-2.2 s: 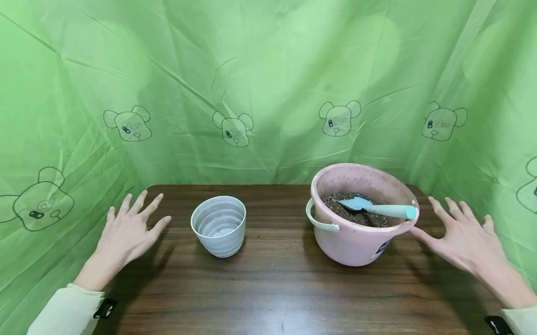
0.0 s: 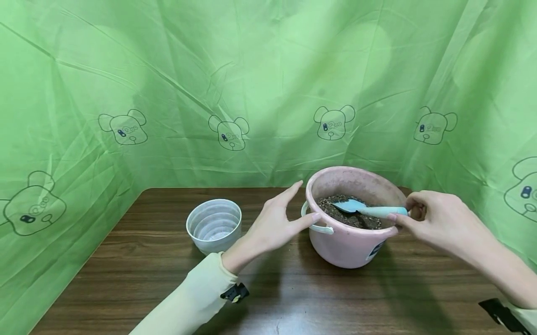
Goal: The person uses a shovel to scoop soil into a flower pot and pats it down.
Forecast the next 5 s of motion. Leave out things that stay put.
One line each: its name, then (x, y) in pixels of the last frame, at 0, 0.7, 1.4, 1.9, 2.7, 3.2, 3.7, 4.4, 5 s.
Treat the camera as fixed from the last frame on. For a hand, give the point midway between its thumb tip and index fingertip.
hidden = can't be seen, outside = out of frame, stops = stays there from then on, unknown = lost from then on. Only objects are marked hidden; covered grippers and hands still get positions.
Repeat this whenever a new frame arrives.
small light blue shovel: (369, 210) (374, 197) (369, 192) (364, 188) (374, 186) (389, 184) (386, 191) (385, 194) (371, 198)
left hand: (310, 196) (319, 195) stops
right hand: (398, 217) (408, 192) (398, 172) (379, 171) (395, 166) (408, 162) (403, 165) (397, 167) (383, 177)

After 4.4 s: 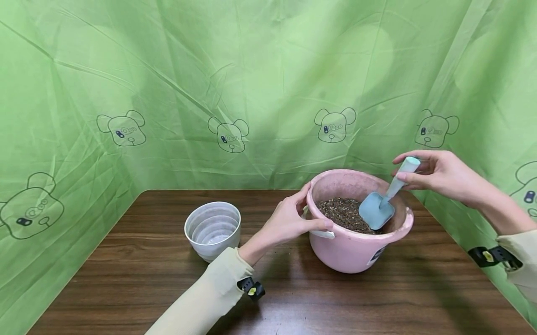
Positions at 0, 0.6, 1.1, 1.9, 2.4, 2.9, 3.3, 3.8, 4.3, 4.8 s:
small light blue shovel: (387, 197) (373, 201) (371, 202) (370, 205) (363, 202) (360, 202) (359, 200) (359, 199) (362, 197) (369, 193)
right hand: (400, 170) (386, 180) (385, 179) (384, 183) (378, 182) (374, 179) (374, 179) (372, 180) (380, 177) (391, 176)

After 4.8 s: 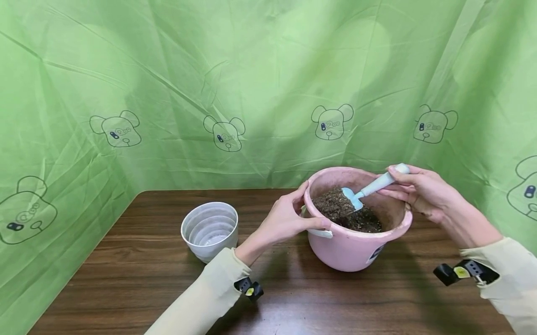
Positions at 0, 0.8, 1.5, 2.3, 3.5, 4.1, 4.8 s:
small light blue shovel: (367, 191) (375, 186) (375, 180) (361, 172) (298, 171) (270, 181) (247, 195)
left hand: (318, 199) (315, 200) (302, 196) (268, 203) (196, 207) (188, 220) (189, 228)
right hand: (389, 174) (402, 169) (404, 164) (388, 154) (324, 148) (295, 155) (268, 170)

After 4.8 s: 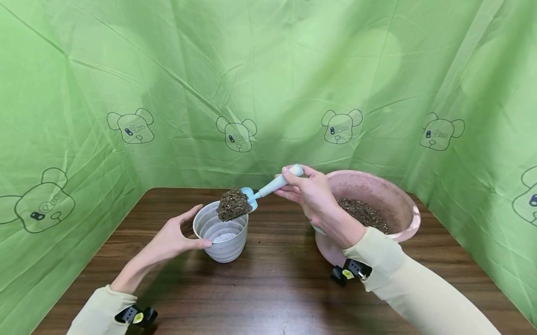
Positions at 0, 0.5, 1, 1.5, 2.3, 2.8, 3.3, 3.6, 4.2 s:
small light blue shovel: (261, 194) (253, 199) (248, 202) (245, 203) (243, 203) (243, 202) (248, 193) (258, 184) (308, 169)
left hand: (202, 224) (202, 225) (202, 225) (202, 225) (202, 225) (202, 225) (199, 218) (197, 203) (229, 198)
right hand: (282, 171) (270, 178) (263, 180) (256, 180) (248, 178) (247, 178) (259, 168) (275, 160) (332, 145)

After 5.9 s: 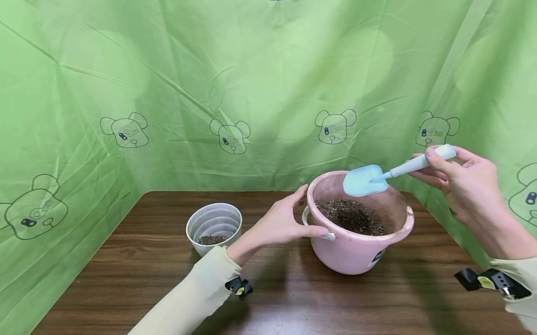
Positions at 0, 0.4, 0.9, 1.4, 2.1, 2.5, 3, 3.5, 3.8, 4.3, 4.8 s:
small light blue shovel: (395, 172) (393, 176) (389, 180) (386, 181) (382, 183) (372, 188) (372, 188) (369, 197) (367, 198) (364, 201) (365, 202)
right hand: (430, 151) (423, 156) (413, 157) (404, 159) (393, 164) (378, 170) (375, 174) (372, 177) (369, 177) (367, 181) (372, 180)

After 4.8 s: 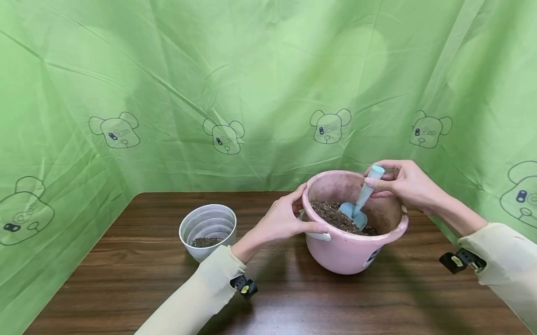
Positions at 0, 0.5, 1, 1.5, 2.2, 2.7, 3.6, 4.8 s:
small light blue shovel: (361, 202) (359, 203) (360, 202) (356, 202) (356, 202) (358, 203) (366, 193) (375, 185)
left hand: (318, 203) (320, 204) (320, 203) (319, 202) (319, 202) (320, 203) (320, 203) (305, 199)
right hand: (367, 180) (369, 180) (371, 179) (368, 179) (368, 181) (371, 180) (390, 176) (404, 169)

